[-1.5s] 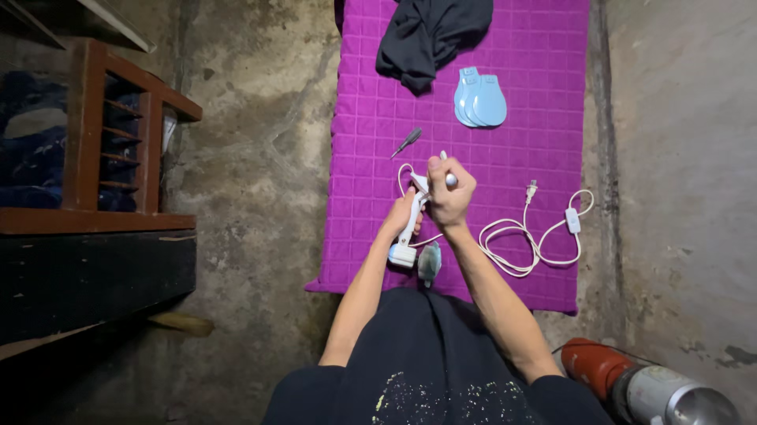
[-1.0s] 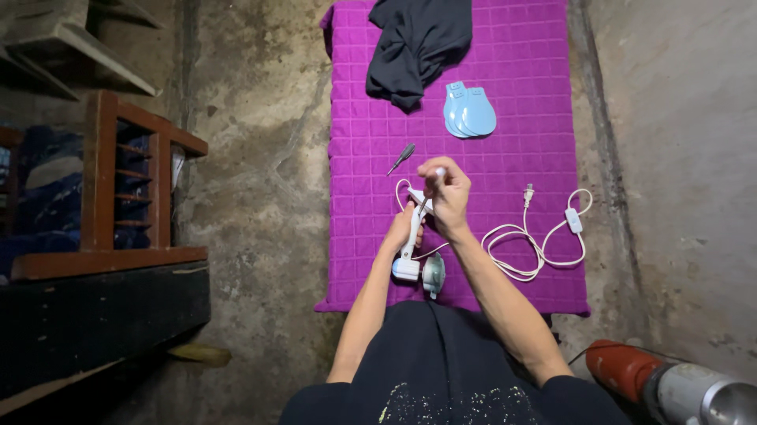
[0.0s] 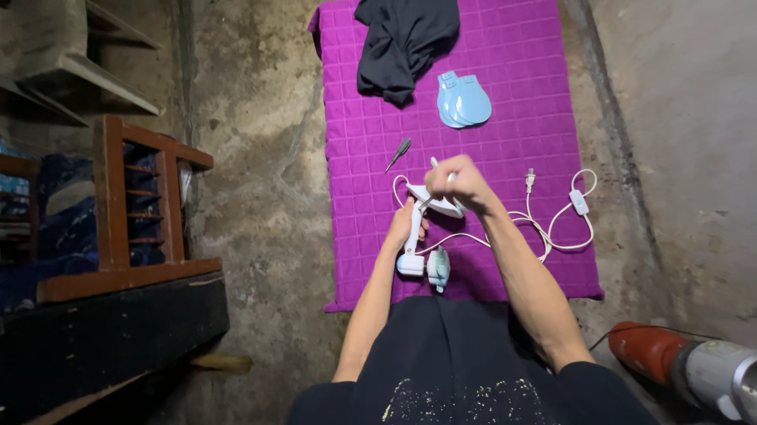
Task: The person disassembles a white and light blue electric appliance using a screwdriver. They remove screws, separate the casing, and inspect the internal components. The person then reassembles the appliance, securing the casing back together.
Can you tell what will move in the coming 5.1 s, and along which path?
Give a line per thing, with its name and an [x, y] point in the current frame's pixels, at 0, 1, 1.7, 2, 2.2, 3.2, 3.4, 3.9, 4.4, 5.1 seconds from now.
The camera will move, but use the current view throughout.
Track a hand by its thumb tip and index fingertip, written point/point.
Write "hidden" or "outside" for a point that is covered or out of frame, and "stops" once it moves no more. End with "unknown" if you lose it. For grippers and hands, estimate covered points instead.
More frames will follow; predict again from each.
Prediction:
white and light blue clip fan: [418, 224] [413, 227] [415, 230] [416, 225] [418, 223] [421, 227] [418, 226] [422, 228] [443, 219] [449, 208]
large amber-handled screwdriver: [439, 189] [448, 196] [471, 191] [479, 174] [486, 180] [487, 172] [479, 174] [490, 173] [526, 180] [480, 187]
white plastic arm casing half: hidden hidden hidden hidden hidden [411, 234] [409, 233] [408, 233] [430, 232] hidden
left hand: [408, 197]/[424, 214] [407, 198]/[423, 215] [415, 203]/[429, 206] [413, 199]/[425, 202] [408, 197]/[418, 199] [413, 195]/[422, 202] [408, 192]/[422, 205] [409, 198]/[421, 203] [434, 207]/[430, 200] [463, 200]/[438, 194]
right hand: [439, 185]/[441, 190] [415, 197]/[432, 210] [421, 216]/[427, 206] [435, 162]/[441, 155] [448, 166]/[448, 173] [498, 131]/[467, 168] [498, 167]/[458, 164] [549, 130]/[522, 145] [598, 201]/[572, 189] [514, 188]/[508, 191]

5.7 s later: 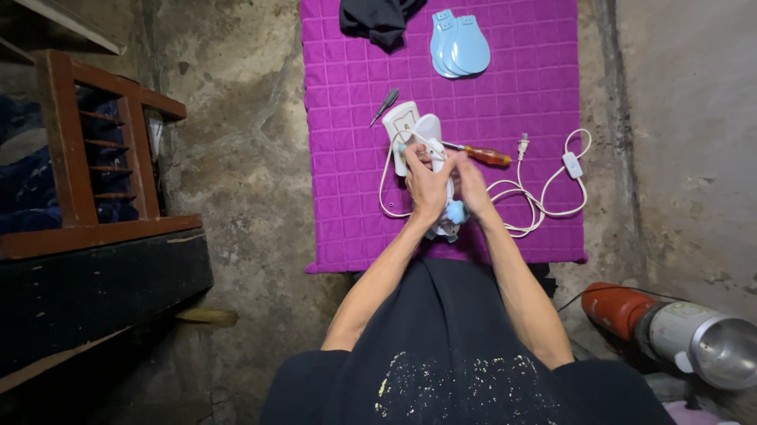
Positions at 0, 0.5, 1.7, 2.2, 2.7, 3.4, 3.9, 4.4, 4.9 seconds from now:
white and light blue clip fan: [440, 169] [444, 161] [433, 173] [408, 184] [408, 192] [427, 194] [438, 196] [434, 198] [427, 199]
large amber-handled screwdriver: [466, 149] [466, 149] [466, 149] [466, 149] [481, 135] [610, 167] [584, 156] [543, 145] [494, 152]
white plastic arm casing half: hidden [469, 175] [417, 187] [395, 196] [394, 206] [419, 208] [432, 207] [429, 209] [422, 211]
left hand: [454, 157]/[422, 147] [455, 166]/[448, 141] [416, 150]/[427, 163] [392, 157]/[405, 169] [400, 179]/[411, 182] [412, 177]/[427, 184] [421, 176]/[440, 188] [418, 179]/[438, 190] [413, 179]/[422, 183]
right hand: [461, 155]/[448, 149] [484, 150]/[450, 153] [412, 184]/[419, 171] [488, 157]/[502, 138] [492, 161]/[506, 145] [537, 133]/[535, 118] [509, 120]/[511, 116] [488, 115]/[490, 111] [467, 139]/[471, 140]

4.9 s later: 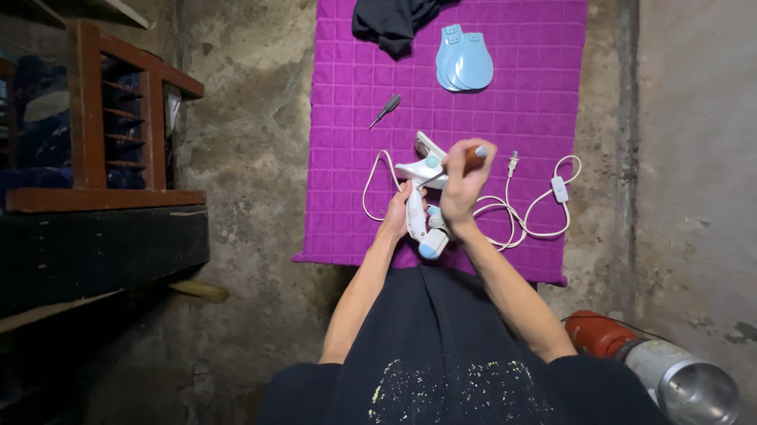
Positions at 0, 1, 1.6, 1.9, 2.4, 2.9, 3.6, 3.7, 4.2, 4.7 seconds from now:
large amber-handled screwdriver: [451, 169] [435, 171] [423, 175] [424, 180] [424, 179] [422, 174] [408, 192] [408, 185] [418, 190] [428, 172]
right hand: [456, 150]/[461, 151] [444, 160]/[441, 164] [415, 169]/[419, 179] [428, 161]/[421, 186] [454, 147]/[418, 177] [416, 175]/[412, 162] [403, 182]/[425, 192] [404, 175]/[422, 181] [404, 164]/[424, 192] [425, 152]/[418, 156]

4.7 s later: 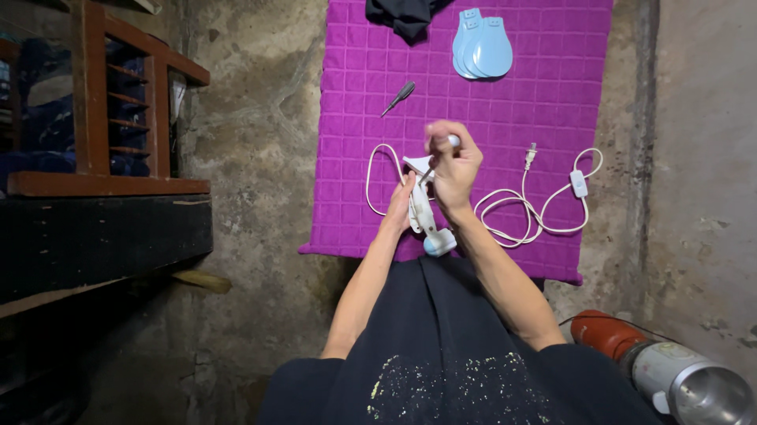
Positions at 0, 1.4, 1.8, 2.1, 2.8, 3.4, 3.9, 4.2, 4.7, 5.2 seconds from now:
white and light blue clip fan: [425, 205] [438, 194] [448, 189] [463, 193] [466, 188] [465, 187] [465, 187] [465, 189] [458, 186] [455, 188]
large amber-handled screwdriver: [438, 157] [502, 137] [522, 144] [541, 144] [553, 144] [545, 148] [547, 148] [546, 144] [534, 146] [528, 139]
white plastic arm casing half: [415, 210] [428, 207] [438, 206] [453, 212] [457, 211] [451, 210] [455, 210] [450, 207] [444, 202] [442, 204]
left hand: [411, 172]/[421, 176] [427, 180]/[425, 176] [441, 179]/[434, 175] [459, 184]/[448, 178] [464, 179]/[451, 173] [459, 174]/[446, 169] [463, 172]/[451, 169] [460, 176]/[448, 172] [451, 173]/[439, 170] [446, 175]/[436, 172]
right hand: [435, 136]/[428, 141] [581, 83]/[557, 93] [619, 107]/[574, 122] [634, 106]/[599, 111] [650, 116]/[611, 128] [624, 118]/[602, 135] [624, 118]/[613, 123] [634, 113]/[609, 129] [618, 109]/[594, 119] [617, 101]/[594, 105]

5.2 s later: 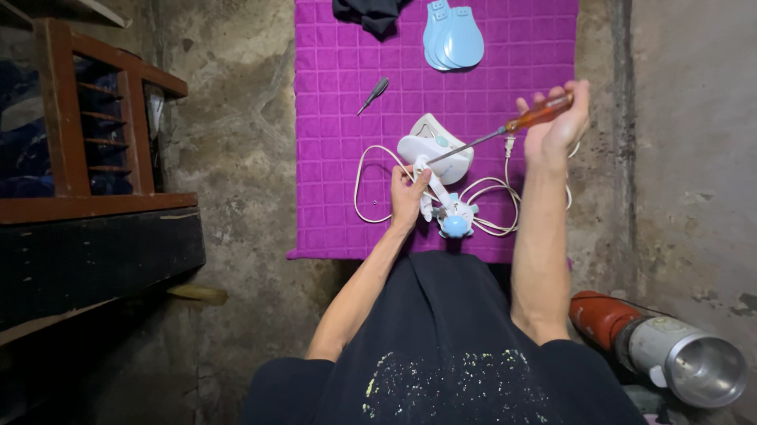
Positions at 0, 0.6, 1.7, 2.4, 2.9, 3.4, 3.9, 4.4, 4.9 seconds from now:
white and light blue clip fan: [435, 183] [436, 187] [426, 200] [407, 188] [394, 169] stops
large amber-handled screwdriver: [504, 129] [499, 134] [469, 154] [487, 126] [486, 152] [456, 129] stops
white plastic arm casing half: [426, 199] [423, 205] [401, 222] [388, 207] [369, 208] [383, 190] [384, 186] [376, 189] [378, 162]
left hand: [427, 171]/[417, 168] [426, 176]/[415, 170] [416, 186]/[417, 192] [404, 170]/[404, 171] [330, 166]/[357, 187] [345, 144]/[374, 165] [351, 168]/[371, 171] [358, 178]/[357, 172] [331, 150]/[355, 146]
right hand: [587, 84]/[565, 89] [589, 75]/[559, 90] [534, 104]/[517, 113] [581, 88]/[546, 97] [543, 116]/[529, 128] [433, 173]/[439, 155] [408, 188]/[401, 195] [401, 193]/[387, 198] [386, 177]/[381, 164]

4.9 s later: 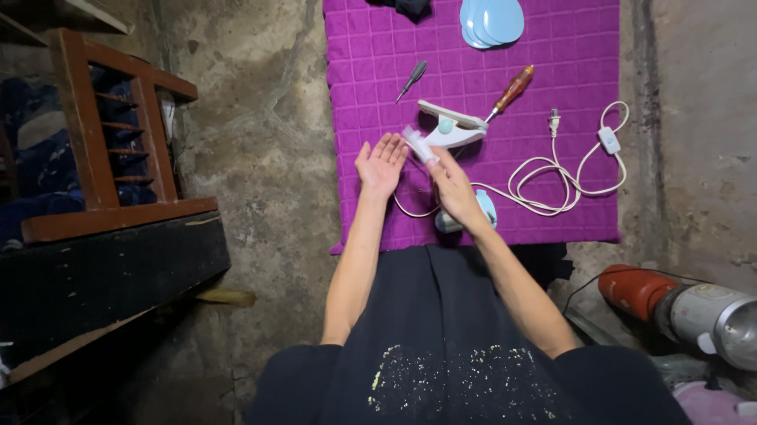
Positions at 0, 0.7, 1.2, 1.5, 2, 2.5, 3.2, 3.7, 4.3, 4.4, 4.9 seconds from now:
small black screwdriver: [412, 80] [412, 80] [412, 80] [412, 80] [406, 66] [419, 137] [419, 144] [425, 145] stops
white plastic arm casing half: [421, 148] [425, 141] [405, 137] [402, 161] [385, 150] [412, 153] [411, 143] [416, 141] stops
left hand: [366, 140]/[389, 134] [393, 122]/[417, 121] [397, 126]/[405, 118] [394, 136]/[402, 131] [363, 109]/[380, 119] [391, 119]/[420, 128] [397, 125]/[420, 128] [402, 123]/[425, 119] [407, 128]/[424, 123] [405, 128]/[423, 124] [407, 129]/[425, 129]
right hand: [431, 163]/[423, 149] [422, 166]/[424, 139] [405, 162]/[398, 139] [424, 95]/[421, 84] [411, 69]/[415, 58] [416, 143]/[415, 129] [416, 149]/[415, 131] [421, 147]/[422, 129] [421, 152]/[421, 132] stops

